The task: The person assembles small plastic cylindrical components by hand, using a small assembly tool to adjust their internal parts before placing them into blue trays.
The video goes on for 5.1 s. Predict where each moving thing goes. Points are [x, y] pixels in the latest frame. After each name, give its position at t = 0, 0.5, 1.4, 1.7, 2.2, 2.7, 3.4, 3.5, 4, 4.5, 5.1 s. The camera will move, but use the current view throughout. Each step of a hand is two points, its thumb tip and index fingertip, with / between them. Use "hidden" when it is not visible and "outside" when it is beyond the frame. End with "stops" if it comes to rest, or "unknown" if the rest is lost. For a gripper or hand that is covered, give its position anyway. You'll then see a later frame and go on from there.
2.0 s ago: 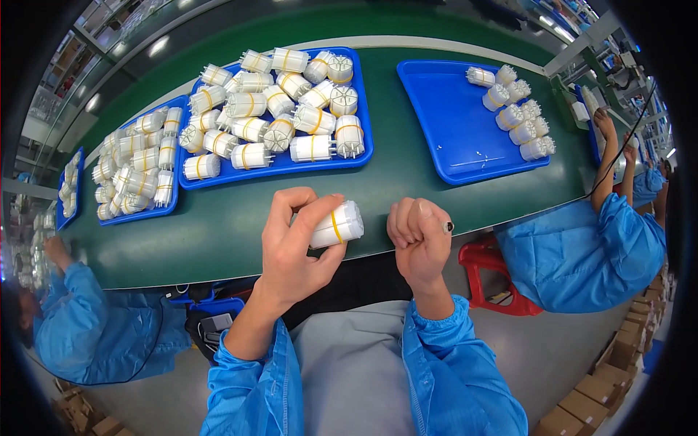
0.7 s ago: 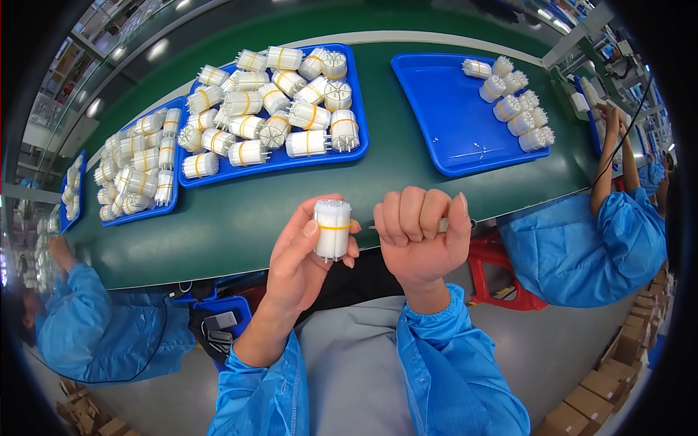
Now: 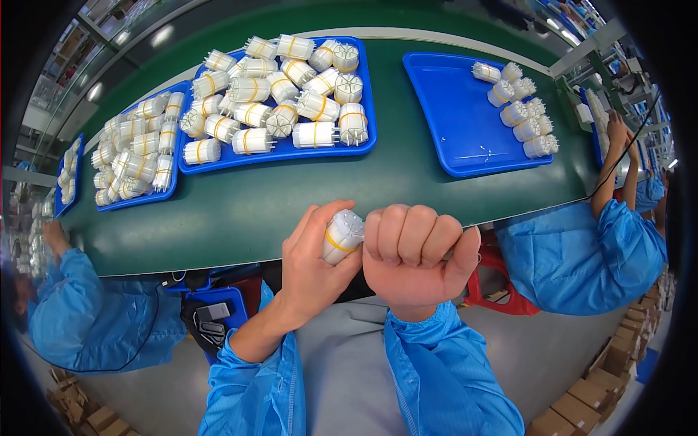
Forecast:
white cylindrical component with yellow band: [342, 235] [325, 223] [269, 208] [267, 210] [213, 200] [200, 178] [203, 109] [198, 114] [206, 110] stops
white cylindrical component with yellow band: [527, 130] [527, 130] [527, 130] [527, 130] [527, 130] [527, 130] [527, 130] [527, 130] [520, 128] [519, 130] [377, 195]
small metal assembly tool: [420, 234] [441, 215] hidden hidden [397, 209] [396, 208] [411, 205] [430, 198] [542, 134] [510, 164] [418, 236]
left hand: [361, 241]/[350, 203] [354, 239]/[326, 194] [295, 226]/[265, 177] [290, 224]/[260, 177] [239, 212]/[201, 166] [222, 190]/[187, 153] [217, 104]/[197, 100] [207, 110]/[187, 102] [218, 162]/[202, 137] [269, 196]/[257, 169] [370, 208]/[371, 168]
right hand: [477, 227]/[429, 265] [501, 194]/[458, 236] unknown

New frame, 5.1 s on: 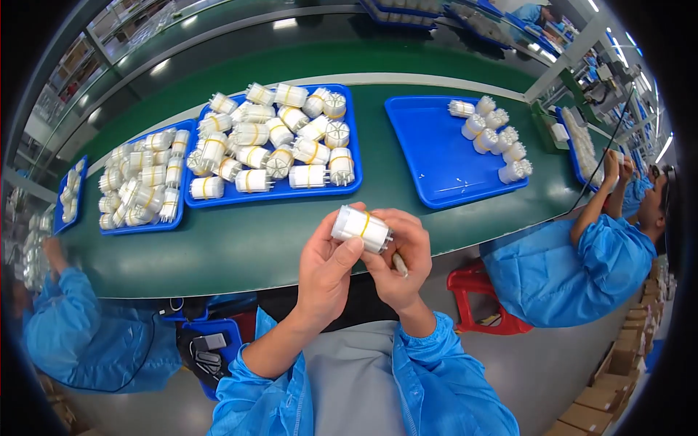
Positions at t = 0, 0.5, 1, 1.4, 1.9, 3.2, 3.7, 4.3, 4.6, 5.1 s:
white cylindrical component with yellow band: [361, 229] [355, 264] [368, 284] [329, 248] [307, 230] [254, 241] [262, 142] [301, 113] stops
white cylindrical component with yellow band: [514, 171] [514, 171] [514, 171] [514, 171] [514, 171] [514, 171] [514, 171] [514, 171] [508, 171] [395, 213]
small metal assembly tool: [398, 263] [407, 266] [384, 248] [385, 234] [387, 230] [386, 234] [386, 233] [462, 208] [520, 167] [429, 235]
left hand: [354, 240]/[355, 206] [368, 281]/[345, 250] [366, 273]/[376, 271] [334, 253]/[333, 226] [312, 237]/[305, 211] [285, 251]/[266, 214] [277, 149]/[262, 117] [280, 121]/[270, 96] [275, 187]/[270, 163] [368, 250]/[358, 202]
right hand: [363, 246]/[389, 213] [384, 267]/[373, 228] [367, 241]/[336, 235] [369, 215]/[341, 227] [380, 205]/[354, 218] [384, 209]/[361, 224] [382, 209]/[357, 225] [446, 189]/[439, 188] [507, 168]/[520, 158] [422, 215]/[410, 199]

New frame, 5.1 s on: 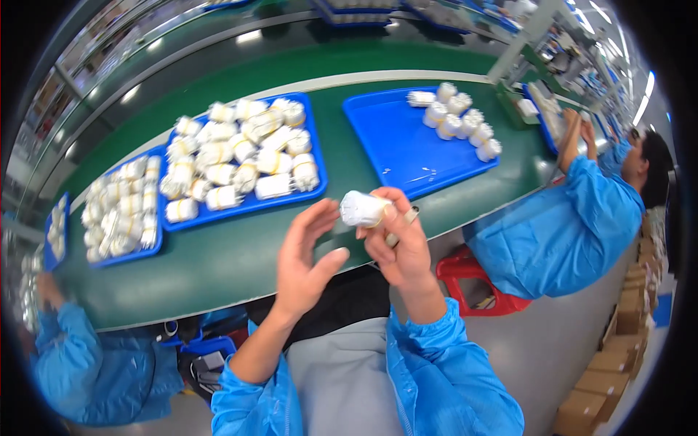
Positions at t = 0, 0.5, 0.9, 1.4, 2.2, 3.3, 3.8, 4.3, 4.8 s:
white cylindrical component with yellow band: [363, 209] [306, 236] [305, 246] [321, 281] [318, 267] [290, 248] [293, 252] [278, 254] [245, 232]
small metal assembly tool: [401, 226] [353, 252] [352, 268] [371, 270] [353, 240] [359, 231] stops
left hand: [342, 249]/[326, 203] [306, 244]/[307, 214] [303, 264]/[303, 216] [343, 302]/[319, 274] [322, 266]/[330, 248] [291, 247]/[292, 227] [311, 260]/[298, 231] [298, 265]/[280, 225] [270, 249]/[249, 204]
right hand: [391, 207]/[377, 194] [331, 240]/[319, 232] [318, 268]/[324, 227] [355, 273]/[327, 238] [328, 226]/[305, 228] [346, 210]/[323, 215] stops

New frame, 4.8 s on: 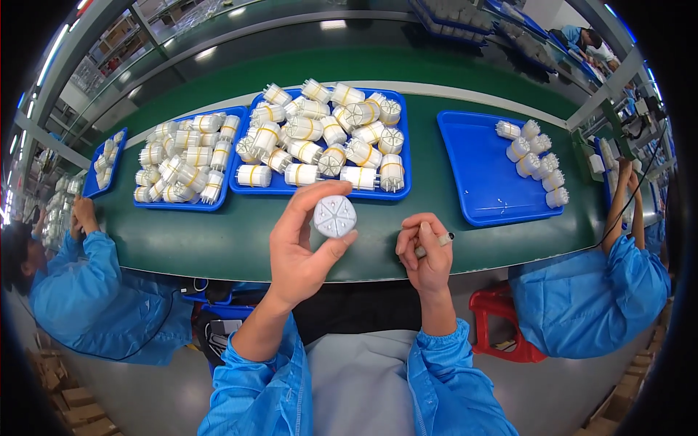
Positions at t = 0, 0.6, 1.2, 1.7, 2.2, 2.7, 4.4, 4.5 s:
white cylindrical component with yellow band: [335, 216] [310, 202] [306, 209] [325, 251] [327, 257] [326, 244] [320, 251] [319, 251]
small metal assembly tool: [433, 245] [434, 246] [421, 250] [349, 249] [345, 254] [343, 241] [333, 250] [332, 251]
left hand: [349, 238]/[343, 189] [326, 222]/[316, 170] [326, 228]/[311, 188] [348, 252]/[337, 239] [349, 256]/[338, 242] [343, 246]/[335, 228] [344, 247]/[328, 236] [344, 247]/[328, 237]

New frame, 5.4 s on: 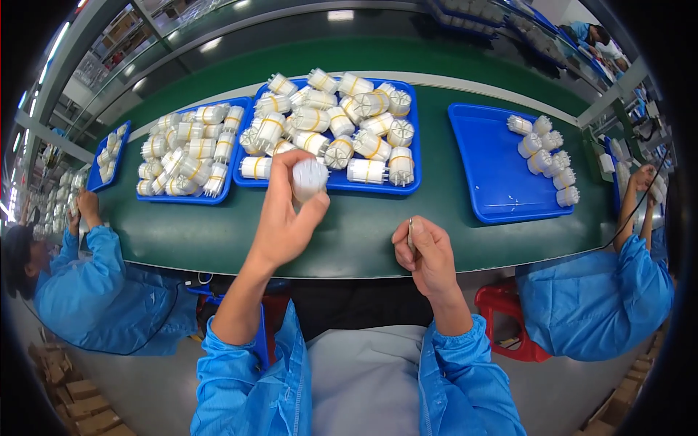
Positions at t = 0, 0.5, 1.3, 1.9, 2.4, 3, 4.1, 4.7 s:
white cylindrical component with yellow band: [310, 179] [338, 121] stops
white cylindrical component with yellow band: [540, 161] [540, 161] [471, 212] [352, 246] [358, 285] [362, 285] [335, 266] [323, 255]
small metal assembly tool: [411, 237] [472, 221] [505, 219] [448, 234] [429, 312] [414, 307] [378, 269] [371, 256]
left hand: [324, 195]/[312, 162] [332, 131]/[327, 102] [407, 251]/[401, 202] [350, 260]/[366, 214] [389, 305]/[380, 272] [385, 296]/[371, 272] [360, 281]/[347, 252] [346, 271]/[336, 242]
right hand: [416, 217]/[396, 239] [462, 220]/[458, 224] [489, 211]/[483, 194] [454, 207]/[431, 223] [502, 293]/[447, 331] [464, 287]/[418, 318] [422, 240]/[387, 282] [422, 223]/[384, 270]

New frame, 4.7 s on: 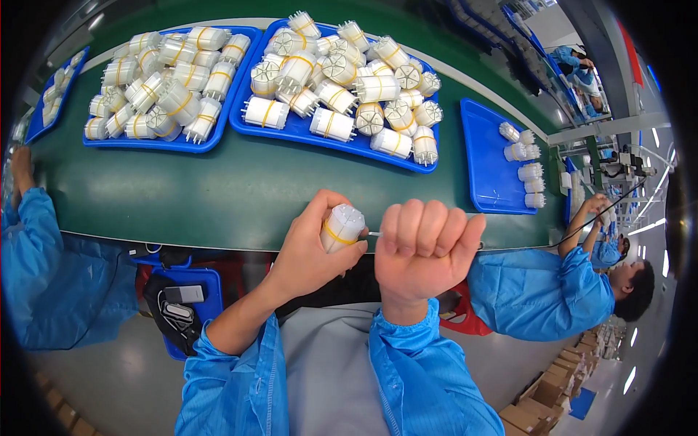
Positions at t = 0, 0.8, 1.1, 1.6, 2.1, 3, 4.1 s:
white cylindrical component with yellow band: [342, 228] [336, 228] [348, 241] [388, 253] [380, 250] [370, 237] [355, 224]
small metal assembly tool: [423, 237] [425, 235] [427, 258] [458, 265] [453, 263] [445, 252] [427, 232]
left hand: [365, 246]/[352, 214] [355, 250]/[348, 212] [367, 258]/[363, 217] [401, 262]/[401, 231] [398, 260]/[392, 228] [379, 243]/[372, 214] [379, 239]/[380, 196]
right hand: [482, 212]/[438, 252] [476, 206]/[437, 243] [480, 235]/[434, 269] [496, 242]/[461, 272] [493, 247]/[458, 273] [483, 230]/[448, 258] [405, 214]/[407, 230]

